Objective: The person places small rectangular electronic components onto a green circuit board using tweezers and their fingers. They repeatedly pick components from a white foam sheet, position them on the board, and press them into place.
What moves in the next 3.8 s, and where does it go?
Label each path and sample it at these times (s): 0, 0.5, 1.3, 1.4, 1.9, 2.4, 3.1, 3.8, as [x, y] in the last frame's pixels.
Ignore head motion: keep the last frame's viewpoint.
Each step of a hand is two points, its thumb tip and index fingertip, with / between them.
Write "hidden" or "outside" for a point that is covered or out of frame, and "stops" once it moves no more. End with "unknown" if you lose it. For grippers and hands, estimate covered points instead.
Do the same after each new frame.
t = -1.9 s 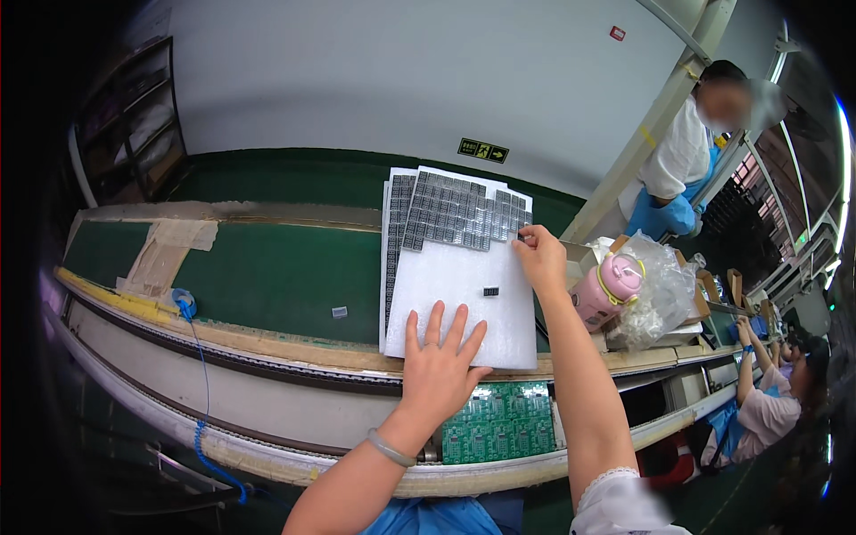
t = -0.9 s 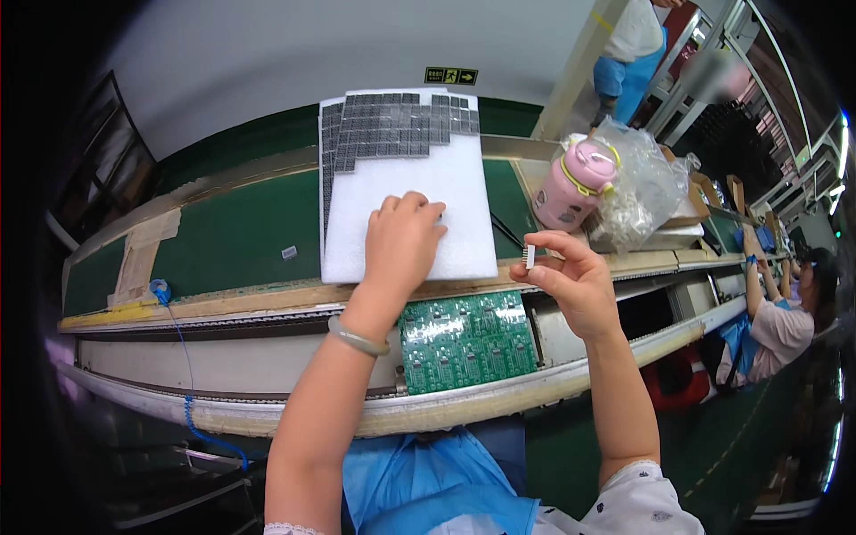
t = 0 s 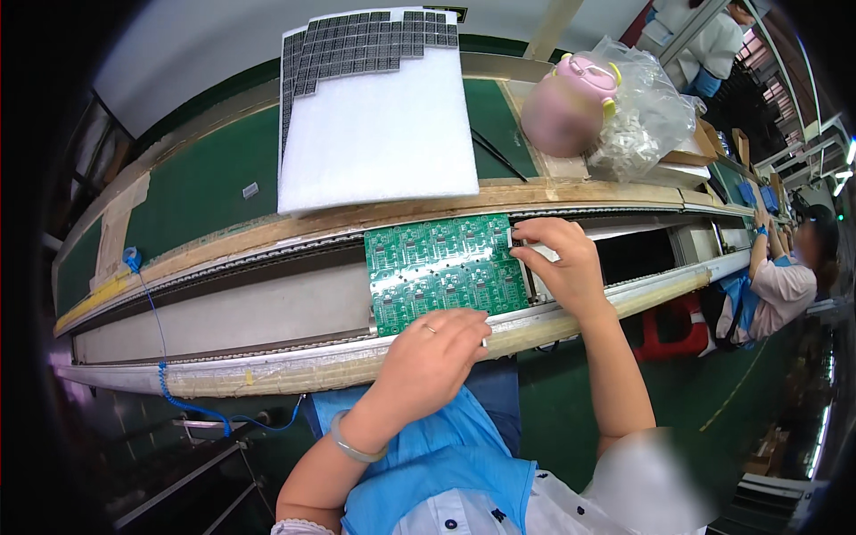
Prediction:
small seven-segment display: [483, 342] hidden hidden hidden hidden [476, 340] [491, 335] [521, 289]
left hand: [480, 350]/[484, 330] [481, 352]/[482, 330] [481, 353]/[483, 331] [485, 354]/[483, 332] [486, 355]/[483, 332] [482, 357]/[483, 329] [478, 330]/[488, 306] [479, 347]/[481, 329]

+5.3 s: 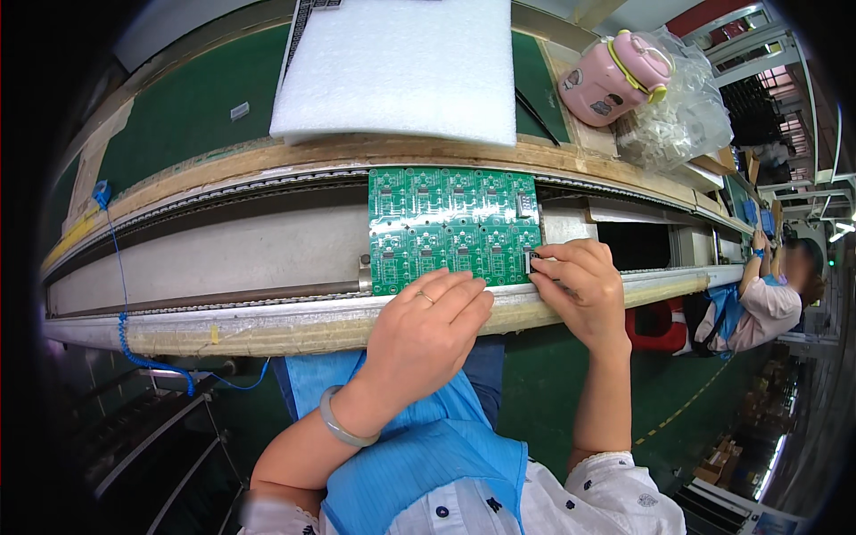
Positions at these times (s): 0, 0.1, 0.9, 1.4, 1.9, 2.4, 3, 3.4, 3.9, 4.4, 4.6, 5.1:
small seven-segment display: [239, 111] [239, 111] [239, 111] [239, 111] [239, 111] [239, 111] [382, 239] [459, 282] [497, 294] [500, 299] [500, 303] [479, 302]
left hand: [479, 318]/[485, 299] [472, 320]/[485, 297] [475, 317]/[483, 296] [477, 312]/[483, 297] [481, 319]/[486, 297] [244, 124]/[236, 99] [350, 232]/[398, 222] [426, 275]/[453, 269] [458, 300]/[480, 276] [464, 310]/[479, 285] [466, 311]/[478, 283] [454, 302]/[470, 300]
right hand: [537, 277]/[538, 262] [537, 277]/[538, 262] [537, 277]/[539, 264] [535, 278]/[534, 266] [568, 244]/[564, 233] [574, 242]/[570, 233] [568, 250]/[566, 240] [467, 321]/[492, 259] [479, 321]/[494, 261] [491, 323]/[495, 263] [491, 325]/[500, 276] [473, 325]/[464, 322]

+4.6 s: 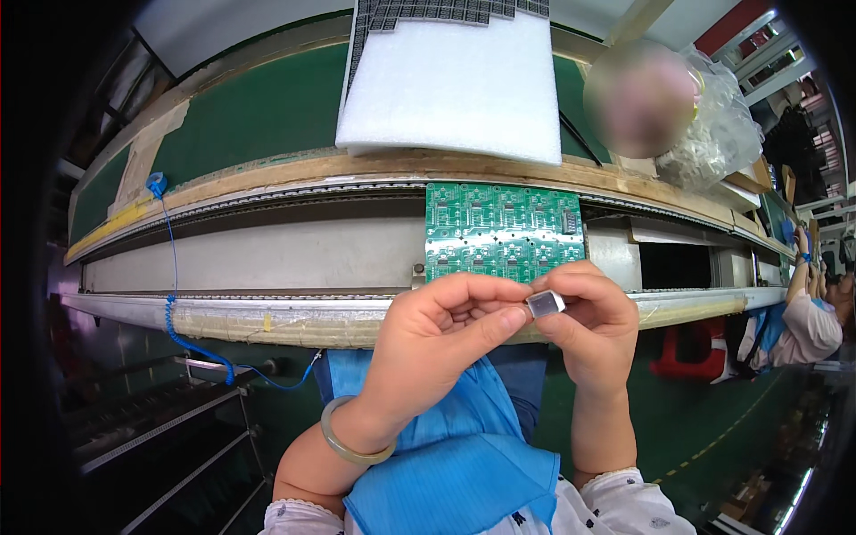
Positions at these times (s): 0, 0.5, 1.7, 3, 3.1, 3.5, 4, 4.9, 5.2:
small seven-segment display: [544, 305] [525, 305] [536, 311] [532, 315] [539, 319] [542, 339] [525, 334] [543, 221] [543, 221]
left hand: [512, 312]/[524, 287] [502, 304]/[517, 304] [514, 313]/[522, 316] [513, 305]/[525, 310] [518, 316]/[523, 312] [522, 341]/[528, 327] [518, 326]/[522, 304] [515, 322]/[512, 298] [516, 322]/[512, 299]
right hand: [535, 328]/[545, 281] [518, 329]/[510, 322] [512, 332]/[543, 300] [520, 333]/[538, 294] [524, 339]/[542, 291] [540, 344]/[540, 330] [512, 341]/[540, 313] [553, 236]/[550, 218] [553, 236]/[551, 217]

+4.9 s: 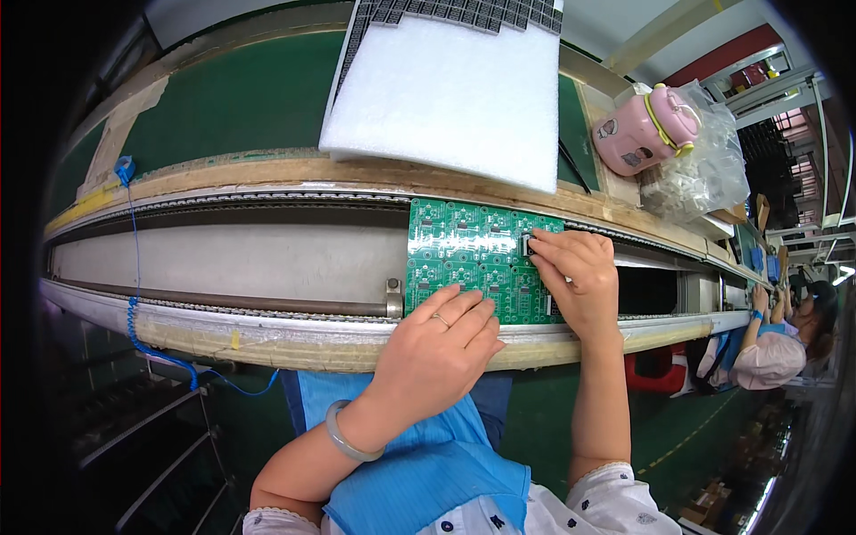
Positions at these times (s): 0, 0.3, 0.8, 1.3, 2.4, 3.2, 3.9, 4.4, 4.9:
small seven-segment display: [527, 245] [527, 244] [527, 246] [528, 245] [525, 244] [500, 247] stops
right hand: [535, 260]/[535, 243] [535, 260]/[535, 242] [535, 261]/[535, 243] [536, 262]/[535, 244] [564, 284]/[565, 253] [548, 307]/[549, 267] [549, 312]/[548, 266] [547, 301]/[548, 266] [560, 187]/[559, 171]

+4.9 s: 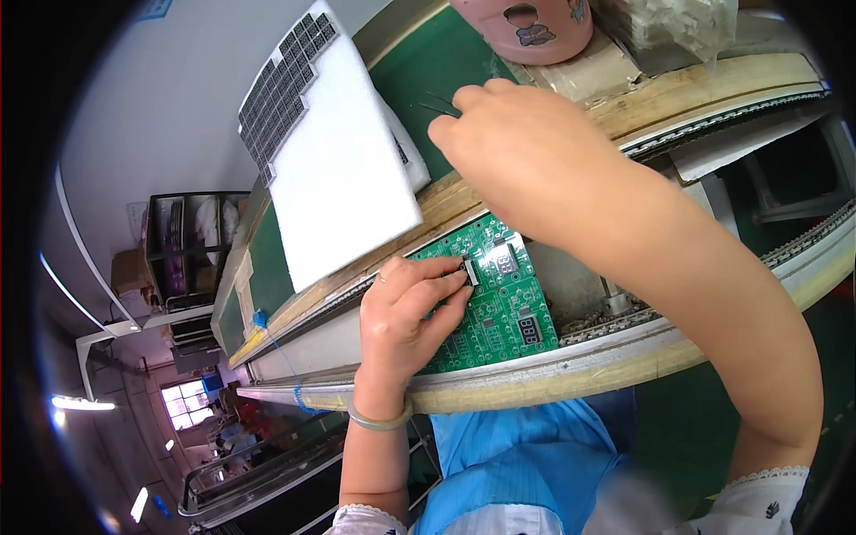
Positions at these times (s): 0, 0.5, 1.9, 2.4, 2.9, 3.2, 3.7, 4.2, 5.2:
black metal tweezers: [436, 107] [464, 151] [483, 244] [486, 237] [487, 243] [485, 245] [486, 244] [487, 243] [533, 135]
right hand: [493, 158]/[472, 144] [525, 143]/[491, 131] [519, 243]/[529, 234] [514, 236]/[524, 226] [511, 235]/[520, 228] [516, 238]/[527, 230] [515, 238]/[526, 230] [513, 231]/[529, 223] [512, 250]/[519, 242]

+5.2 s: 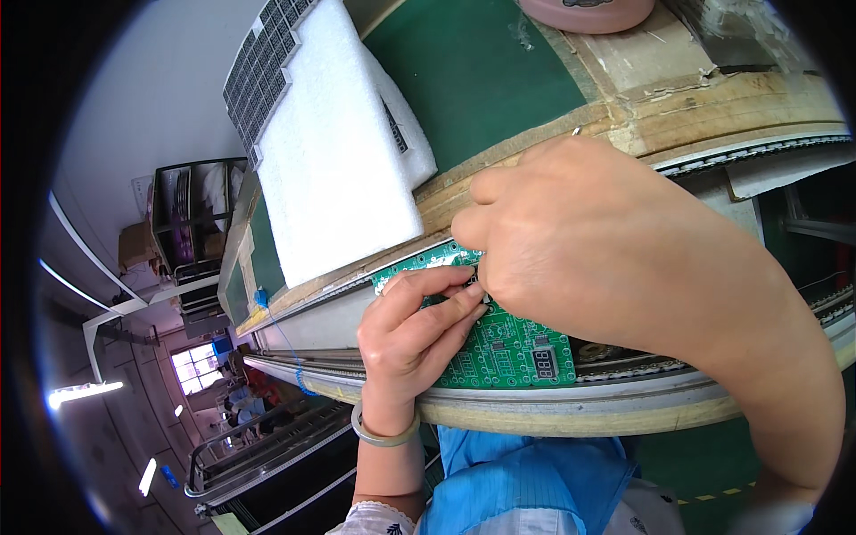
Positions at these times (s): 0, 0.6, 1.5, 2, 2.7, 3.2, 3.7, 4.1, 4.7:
black metal tweezers: [575, 132] [562, 129] [572, 129] [494, 283] [493, 281] [607, 147] [597, 143] [493, 284] [494, 285]
right hand: [532, 274]/[542, 266] [521, 280]/[530, 276] [522, 274]/[523, 263] [523, 259]/[535, 250] [528, 269]/[536, 259] [533, 281]/[540, 272] [537, 284]/[542, 271] [531, 268]/[537, 254] [525, 253]/[534, 240]

